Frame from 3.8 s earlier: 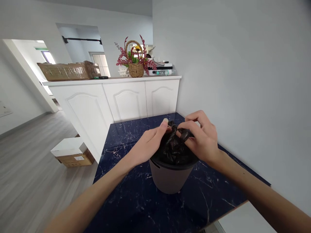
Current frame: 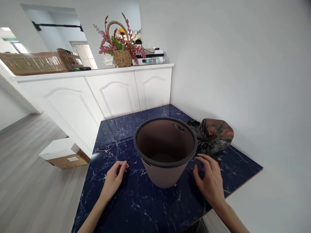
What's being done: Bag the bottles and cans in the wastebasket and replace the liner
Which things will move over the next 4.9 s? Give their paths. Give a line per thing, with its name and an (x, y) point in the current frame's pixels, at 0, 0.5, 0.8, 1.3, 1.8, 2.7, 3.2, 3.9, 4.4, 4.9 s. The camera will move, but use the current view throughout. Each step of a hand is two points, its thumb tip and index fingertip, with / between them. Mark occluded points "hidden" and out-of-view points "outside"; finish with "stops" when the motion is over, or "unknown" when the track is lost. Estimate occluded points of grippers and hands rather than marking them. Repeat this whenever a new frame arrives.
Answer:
empty black bin liner: (193, 125) (193, 125) (193, 125) (193, 125) (193, 125) (193, 125) (193, 134) (192, 146) (204, 182) (190, 231)
left hand: (127, 162)/(128, 168) (131, 159)/(131, 166) (131, 160)/(130, 166) (129, 161)/(128, 167) (128, 162)/(128, 168) (128, 161)/(129, 167) (129, 161)/(129, 168) (130, 162)/(129, 168) (148, 188)/(148, 202) (163, 221)/(162, 210)
right hand: (196, 165)/(195, 158) (191, 170)/(189, 170) (191, 171)/(189, 171) (192, 171)/(189, 171) (192, 172)/(189, 172) (188, 165)/(184, 164) unknown

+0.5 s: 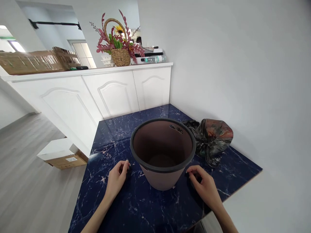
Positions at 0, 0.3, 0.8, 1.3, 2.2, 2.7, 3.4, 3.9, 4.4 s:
empty black bin liner: (191, 126) (191, 126) (191, 126) (191, 126) (191, 126) (191, 135) (191, 148) (203, 188) outside
left hand: (128, 162)/(128, 168) (128, 163)/(128, 168) (126, 164)/(126, 169) (126, 164)/(125, 170) (125, 163)/(127, 170) (126, 164)/(126, 170) (127, 165)/(127, 170) (145, 193)/(146, 206) (161, 228)/(160, 215)
right hand: (190, 173)/(187, 172) (190, 174)/(187, 174) (191, 173)/(188, 174) (190, 174)/(188, 174) (187, 167)/(183, 166) unknown

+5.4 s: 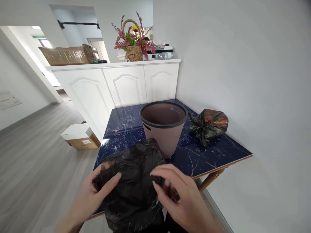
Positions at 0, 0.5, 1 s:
empty black bin liner: (132, 184) (118, 197) (113, 184)
right hand: (157, 187)/(148, 179) (144, 173)/(140, 181) (151, 206)/(144, 222)

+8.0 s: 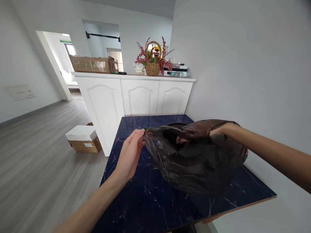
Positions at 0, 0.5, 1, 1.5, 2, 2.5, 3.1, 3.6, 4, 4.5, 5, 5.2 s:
empty black bin liner: (194, 155) (185, 141) (189, 148) (183, 147) (186, 146) (181, 122) (208, 117) (210, 118) stops
mauve wastebasket with dark rim: hidden (178, 170) (178, 170) (178, 170) (183, 158) (180, 135) (202, 128) stops
left hand: (144, 129)/(148, 138) (146, 127)/(148, 132) (152, 138)/(152, 139) (163, 167)/(164, 169) (152, 161)/(151, 161) (149, 155)/(148, 157) (149, 155)/(148, 159) (155, 154)/(153, 157) (158, 145)/(156, 150) stops
right hand: (186, 138)/(181, 140) (192, 109)/(185, 113) (211, 147)/(201, 121) (203, 167)/(205, 133) (196, 161)/(197, 156) (181, 128)/(187, 125) (203, 117)/(209, 114) (171, 149)/(170, 147) (169, 143)/(169, 146) (170, 141)/(171, 146) stops

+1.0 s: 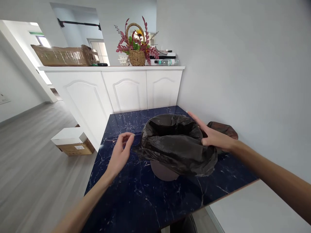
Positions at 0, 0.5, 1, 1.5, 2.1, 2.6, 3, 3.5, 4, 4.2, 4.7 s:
empty black bin liner: (176, 144) (171, 143) (171, 143) (168, 116) (197, 107) stops
mauve wastebasket with dark rim: (165, 170) (165, 170) (170, 156) (169, 129) (192, 119) stops
left hand: (134, 138)/(135, 138) (150, 168)/(152, 169) (140, 161)/(139, 161) (137, 154)/(136, 157) (137, 155)/(137, 158) (143, 153)/(142, 156) (146, 142)/(145, 147) stops
right hand: (198, 142)/(188, 112) (192, 162)/(193, 126) (181, 160)/(182, 154) (169, 121)/(175, 118) (192, 108)/(199, 103) (161, 145)/(159, 143) (159, 138)/(159, 141) (160, 137)/(161, 142) stops

